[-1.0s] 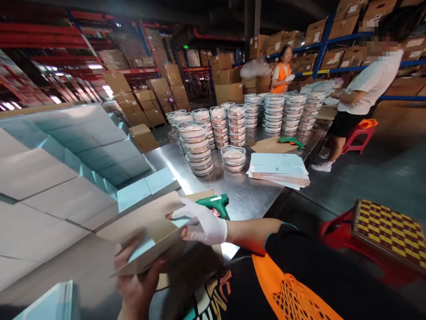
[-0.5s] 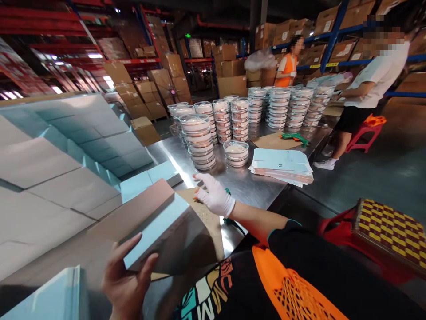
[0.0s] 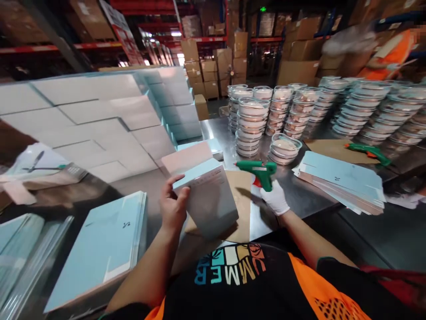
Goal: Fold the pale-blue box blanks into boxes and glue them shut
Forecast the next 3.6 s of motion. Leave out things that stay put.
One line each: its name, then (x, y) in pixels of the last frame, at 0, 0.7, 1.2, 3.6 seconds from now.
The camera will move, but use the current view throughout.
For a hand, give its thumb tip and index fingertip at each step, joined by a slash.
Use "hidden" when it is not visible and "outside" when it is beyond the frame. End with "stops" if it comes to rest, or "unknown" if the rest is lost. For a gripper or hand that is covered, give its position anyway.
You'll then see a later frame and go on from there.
pale-blue cardboard box: (205, 191) (219, 192) (221, 190) (223, 212)
green glue gun: (258, 171) (253, 166) (252, 193) (252, 193)
round lidded food container: (286, 143) (286, 143) (286, 143) (227, 188)
left hand: (188, 185)/(183, 177) (214, 186)/(205, 176) (207, 185)/(201, 175) (217, 224)/(210, 205)
right hand: (259, 185)/(261, 178) (243, 183)/(247, 184) (249, 171)/(247, 170) (232, 185)/(230, 170)

